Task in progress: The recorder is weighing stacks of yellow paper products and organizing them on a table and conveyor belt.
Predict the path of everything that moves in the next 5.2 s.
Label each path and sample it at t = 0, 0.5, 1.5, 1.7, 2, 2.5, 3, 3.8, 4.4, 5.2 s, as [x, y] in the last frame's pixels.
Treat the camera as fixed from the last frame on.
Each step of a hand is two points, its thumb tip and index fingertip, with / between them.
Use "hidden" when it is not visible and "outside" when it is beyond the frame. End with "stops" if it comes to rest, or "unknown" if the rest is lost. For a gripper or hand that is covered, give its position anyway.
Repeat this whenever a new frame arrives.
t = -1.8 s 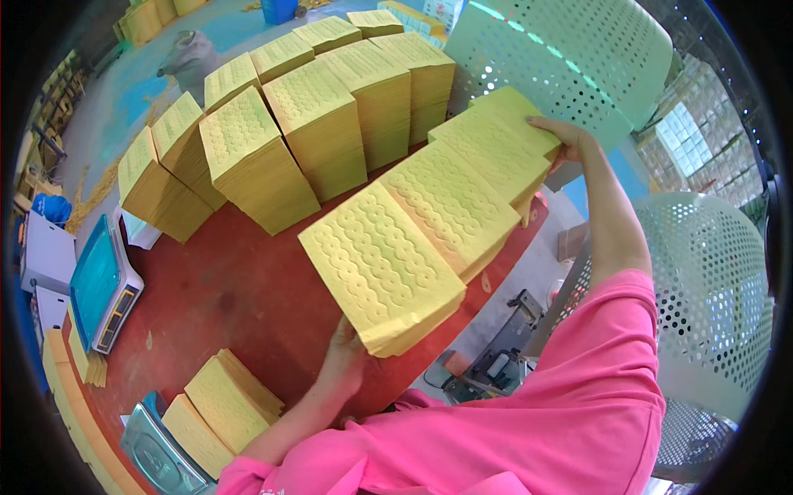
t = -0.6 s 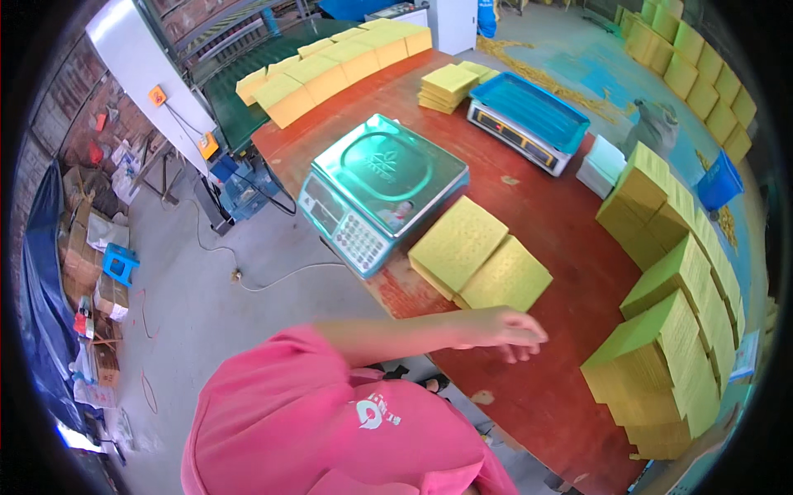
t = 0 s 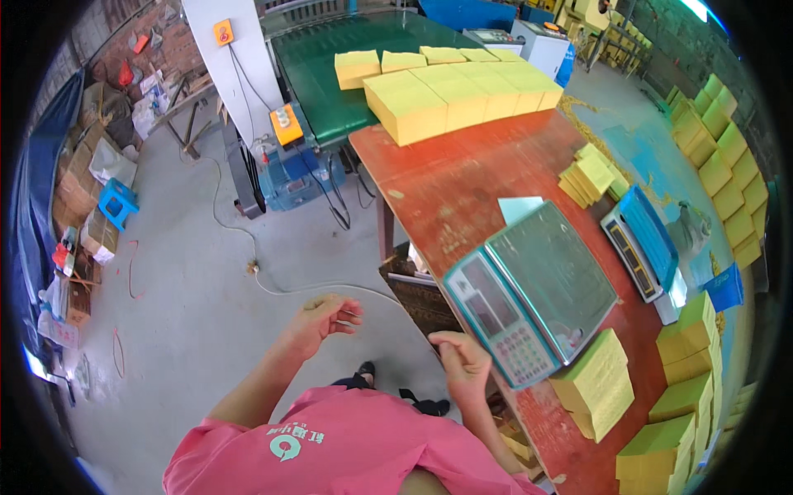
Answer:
yellow paper stack: [406, 111] [406, 111] [408, 136] [406, 141] [407, 173] [475, 185] [571, 248] [568, 265] stops
yellow paper stack: [458, 100] [458, 100] [458, 100] [458, 100] [458, 100] [458, 100] [458, 100] [464, 110] [448, 168] [397, 194]
left hand: [339, 298]/[356, 304] [382, 171]/[384, 172] [396, 140]/[402, 122] [392, 158]/[406, 137] [396, 166]/[415, 148] [445, 195]/[454, 191] [536, 244]/[545, 259] [469, 120]/[463, 93] [423, 173]/[453, 150] [376, 184]/[378, 184]
right hand: [445, 345]/[438, 339] [399, 236]/[391, 235] [412, 125]/[418, 117] [415, 150]/[421, 137] [381, 211]/[382, 206] [444, 206]/[480, 201] [575, 252]/[592, 235] [471, 162]/[484, 143] [456, 145]/[455, 151] [410, 197]/[426, 204]

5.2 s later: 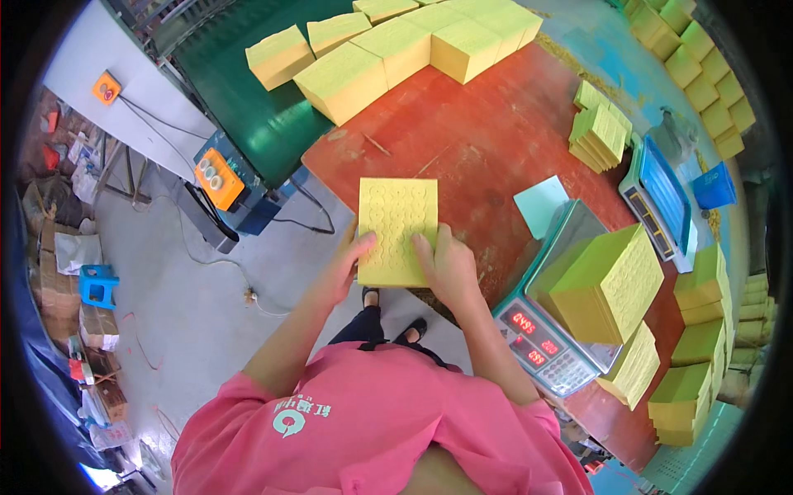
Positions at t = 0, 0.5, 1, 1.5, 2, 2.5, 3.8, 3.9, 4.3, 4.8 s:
yellow paper stack: [398, 231] [379, 251] [560, 256] [665, 261] [660, 269] [655, 260] [655, 281] [655, 281] [655, 281] [677, 262]
left hand: [370, 236]/[366, 216] [333, 247]/[359, 242] [493, 197]/[518, 195] [687, 238]/[668, 236] [684, 241]/[660, 234] [672, 210]/[653, 216] [502, 253]/[517, 286] [505, 262]/[516, 299] [515, 273]/[520, 306] [683, 280]/[703, 267]
right hand: [419, 239]/[437, 235] [427, 265]/[436, 254] [589, 325]/[601, 292] [665, 300]/[657, 283] [658, 304]/[654, 287] [648, 301]/[643, 286] [552, 406]/[556, 388] [542, 409]/[547, 392] [546, 412]/[551, 398] [565, 412]/[567, 401]

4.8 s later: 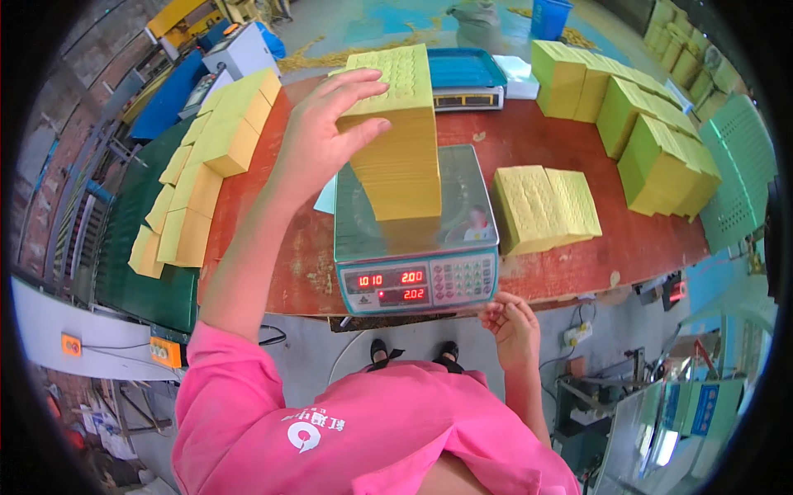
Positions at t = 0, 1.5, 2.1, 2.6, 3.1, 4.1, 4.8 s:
short pile of yellow paper: [574, 205] [574, 205] [582, 233] [594, 237] stops
thin bunch of yellow sheets: hidden [591, 267] [633, 253] [603, 229] [602, 231] [610, 228] [610, 228]
left hand: [373, 120]/[378, 88] [552, 220]/[559, 188] [583, 223]/[571, 201] [591, 219]/[582, 214] [597, 217]/[588, 214] [558, 208]/[558, 171] [371, 125]/[376, 101]
right hand: [510, 306]/[500, 296] [600, 298]/[601, 279] [646, 278]/[644, 261] [625, 241]/[625, 225] [619, 220]/[607, 218] [649, 237]/[638, 223] [495, 283]/[483, 279]

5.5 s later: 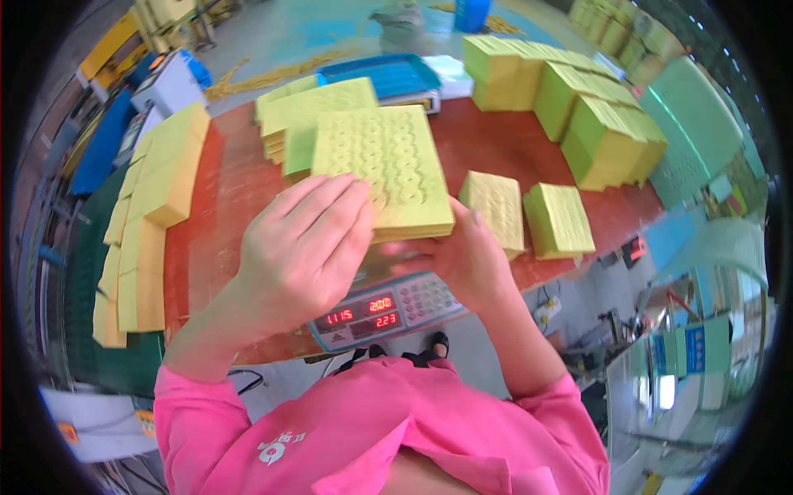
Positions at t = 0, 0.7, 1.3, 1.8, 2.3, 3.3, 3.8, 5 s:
yellow paper stack: [357, 211] [357, 211] [357, 211] [357, 211] [357, 211] [396, 267] [490, 232] [539, 144]
yellow paper stack: [325, 118] [325, 118] [325, 118] [325, 118] [325, 118] [363, 202] [432, 177] [530, 108]
thin bunch of yellow sheets: [384, 171] [570, 212] stops
left hand: [366, 232]/[365, 216] [478, 279]/[484, 244] [381, 279]/[383, 254] [254, 238]/[255, 222] [269, 141]/[294, 136] [301, 178]/[328, 180] [373, 155]/[392, 154] [543, 139]/[560, 106]
right hand: [461, 204]/[414, 194] [589, 227]/[584, 212] [584, 232]/[577, 223] [542, 222]/[543, 201] [425, 175]/[413, 168] [430, 276]/[421, 269] [508, 229]/[485, 230] [535, 171]/[534, 169]

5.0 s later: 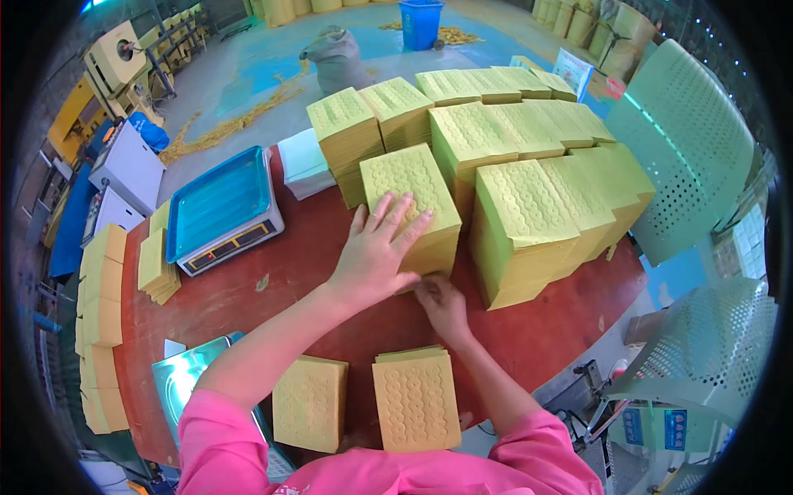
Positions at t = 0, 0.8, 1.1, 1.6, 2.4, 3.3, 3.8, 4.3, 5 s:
yellow paper stack: [429, 254] [429, 205] stops
yellow paper stack: [409, 200] [419, 166] [406, 178] stops
yellow paper stack: [103, 322] [103, 322] [103, 322] [103, 322] [116, 314] [154, 423] [162, 448] [179, 450] [165, 451]
yellow paper stack: [105, 280] [105, 280] [105, 280] [105, 280] [115, 263] [147, 347] [132, 393] stops
left hand: [412, 268]/[433, 212] [412, 256]/[420, 206] [212, 374]/[177, 334] [114, 389]/[107, 375] [107, 301]/[102, 294] [145, 411]/[131, 391] [150, 439]/[132, 420] [159, 452]/[141, 434] [157, 448]/[160, 429]
right hand: [425, 291]/[427, 284] [444, 282]/[443, 252] [263, 447]/[243, 412] [121, 403]/[118, 394] [101, 267]/[102, 252] [125, 340]/[123, 322] [117, 386]/[109, 371] [204, 468]/[201, 464] [178, 489]/[165, 469]

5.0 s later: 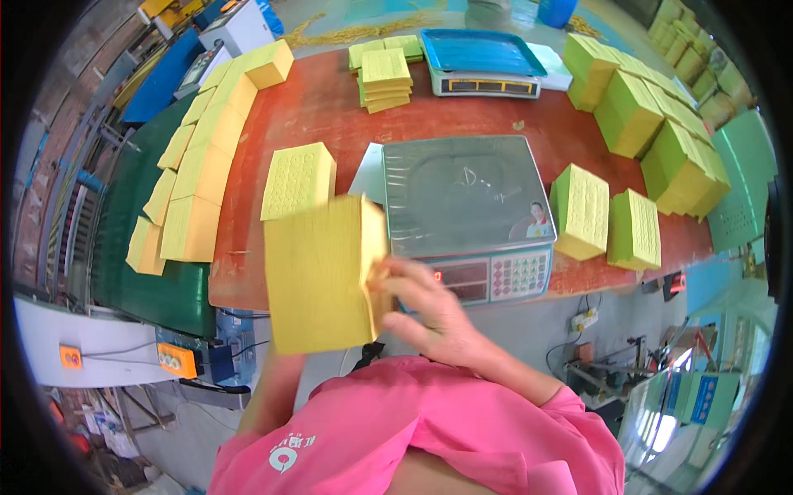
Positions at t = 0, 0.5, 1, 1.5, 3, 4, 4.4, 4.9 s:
yellow paper stack: [326, 275] [483, 166] [476, 180] [480, 170] [480, 170] [480, 170] [480, 170] [472, 200]
yellow paper stack: [299, 181] [299, 181] [304, 192] [309, 270] [354, 235] [479, 117] [482, 120] [480, 108]
left hand: [315, 269]/[324, 245] [438, 183]/[456, 177] [323, 173]/[285, 146] [315, 298]/[329, 250] [288, 273]/[314, 236] [455, 80]/[456, 94] [461, 86]/[453, 97] [436, 109]/[456, 113]
right hand: [388, 316]/[377, 279] [512, 167]/[504, 139] [496, 200]/[490, 162] [319, 245]/[315, 214] [435, 242]/[429, 220] [529, 130]/[511, 129] [529, 137]/[511, 137] [527, 126]/[504, 118]

